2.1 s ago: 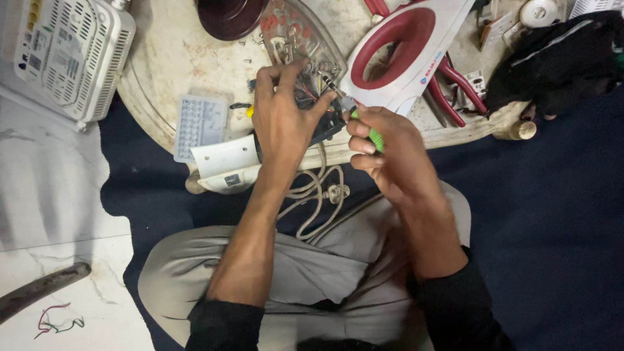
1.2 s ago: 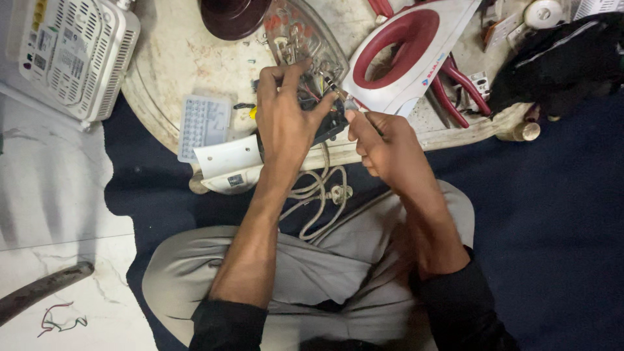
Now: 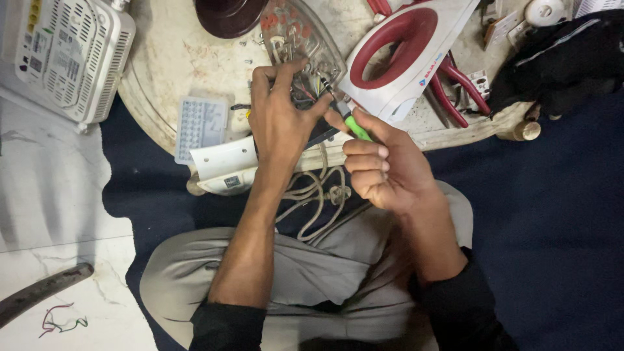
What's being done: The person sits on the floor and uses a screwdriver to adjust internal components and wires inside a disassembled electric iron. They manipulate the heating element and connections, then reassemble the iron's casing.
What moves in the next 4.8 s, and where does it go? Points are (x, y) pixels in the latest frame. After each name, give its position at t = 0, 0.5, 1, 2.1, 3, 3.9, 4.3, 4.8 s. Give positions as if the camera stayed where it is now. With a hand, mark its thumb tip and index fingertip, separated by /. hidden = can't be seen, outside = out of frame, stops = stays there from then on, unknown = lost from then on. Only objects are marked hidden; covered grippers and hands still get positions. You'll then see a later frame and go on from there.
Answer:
green-handled screwdriver: (349, 119) (346, 112) (354, 117) (344, 134) (328, 142) (293, 143) (307, 184) (292, 163)
dark grey iron cover plate: (322, 129) (326, 122) (326, 124) (316, 134) hidden (302, 177) stops
left hand: (328, 101)/(302, 62) (328, 100)/(302, 63) (327, 101)/(302, 64) (322, 107)/(299, 66) (326, 133)/(323, 105) (280, 169)/(277, 149) (303, 206)/(290, 197) (286, 184)/(278, 164)
right hand: (364, 116)/(336, 122) (353, 116)/(358, 143) (345, 121)/(355, 130) (341, 120)/(325, 134) (333, 115)/(319, 114) (324, 141)/(312, 125) (334, 158)/(322, 150) (309, 156)/(308, 152)

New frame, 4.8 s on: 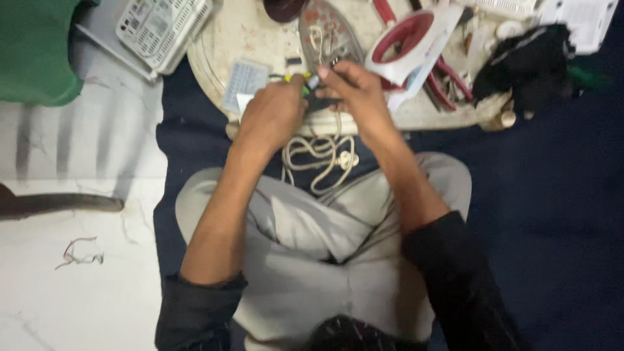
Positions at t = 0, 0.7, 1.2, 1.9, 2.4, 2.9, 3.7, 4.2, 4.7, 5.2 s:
green-handled screwdriver: (311, 86) (293, 71) (307, 45) (295, 53) (291, 29) outside (310, 21) (316, 37) (300, 45) (325, 69)
white plastic iron heel cover: (244, 105) (244, 105) (244, 105) (244, 105) (292, 92) (294, 76) (348, 39) (340, 62) (360, 51) (365, 59)
dark grey iron cover plate: (320, 101) (308, 88) (320, 71) (322, 110) stops
left hand: (304, 104)/(299, 88) (290, 81)/(284, 77) (301, 55)/(298, 51) (294, 64)/(289, 51) (294, 43)/(285, 29) (286, 7)/outside (310, 36)/(309, 15) (320, 48)/(317, 30) (304, 57)/(303, 39) (329, 83)/(329, 65)
right hand: (325, 77)/(324, 80) (322, 101)/(321, 83) (329, 98)/(326, 79) (299, 100)/(305, 78) (286, 98)/(298, 61) (294, 80)/(304, 39) (393, 30)/(380, 13) (374, 66)/(366, 56) (389, 64)/(376, 67) (354, 89)/(363, 79)

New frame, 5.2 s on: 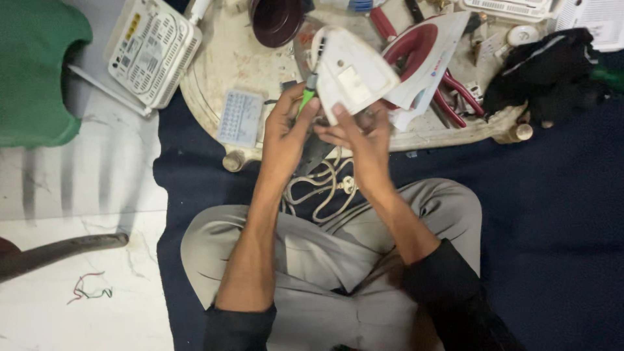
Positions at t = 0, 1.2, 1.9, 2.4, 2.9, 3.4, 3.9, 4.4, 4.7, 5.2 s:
green-handled screwdriver: (310, 88) (274, 112) hidden hidden hidden hidden hidden hidden hidden hidden
white plastic iron heel cover: (353, 74) (308, 71) (296, 76) (295, 91) (286, 88) (260, 98) (232, 88) (241, 104) stops
dark grey iron cover plate: (317, 148) (317, 148) (317, 148) (317, 148) (317, 148) (308, 122) (312, 121) (322, 97) (330, 90) (330, 68)
left hand: (315, 103)/(314, 82) (280, 121)/(270, 118) (269, 130)/(260, 127) (266, 115)/(261, 115) (267, 94)/(271, 92) (249, 107)/(233, 92) (264, 89)/(256, 66) (312, 86)/(309, 91) (322, 80)/(312, 88) (310, 54)/(296, 45)
right hand: (340, 110)/(351, 96) (307, 101)/(322, 82) (295, 104)/(311, 92) (298, 114)/(325, 101) (306, 103)/(331, 68) (318, 97)/(314, 81) (325, 137)/(316, 114) (321, 108)/(321, 92) (337, 100)/(343, 82) (350, 70)/(353, 50)

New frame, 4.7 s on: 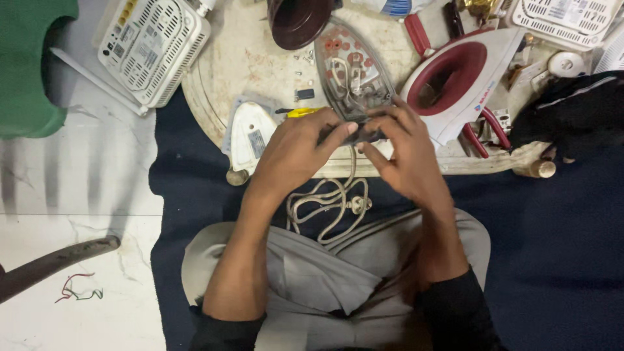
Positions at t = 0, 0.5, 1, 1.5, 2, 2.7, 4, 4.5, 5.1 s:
dark grey iron cover plate: (353, 133) (356, 107) (361, 90) (357, 86) (348, 75) (343, 72) (352, 73) (376, 81) (446, 97)
metal iron soleplate with wiring: (351, 68) (351, 68) (351, 68) (351, 68) hidden hidden (328, 72) (339, 66) (348, 80)
left hand: (348, 132)/(334, 134) (336, 95)/(319, 79) (333, 118)/(328, 100) (349, 109)/(332, 101) (338, 95)/(335, 90) (336, 108)/(313, 77) (326, 98)/(322, 90) (338, 96)/(339, 99) (326, 100)/(325, 97)
right hand: (361, 148)/(369, 131) (378, 117)/(384, 93) (391, 102)/(398, 86) (403, 118)/(402, 79) (395, 149)/(400, 116) (392, 140)/(386, 125) (341, 126)/(388, 69) (351, 141)/(404, 84) (394, 142)/(416, 106)

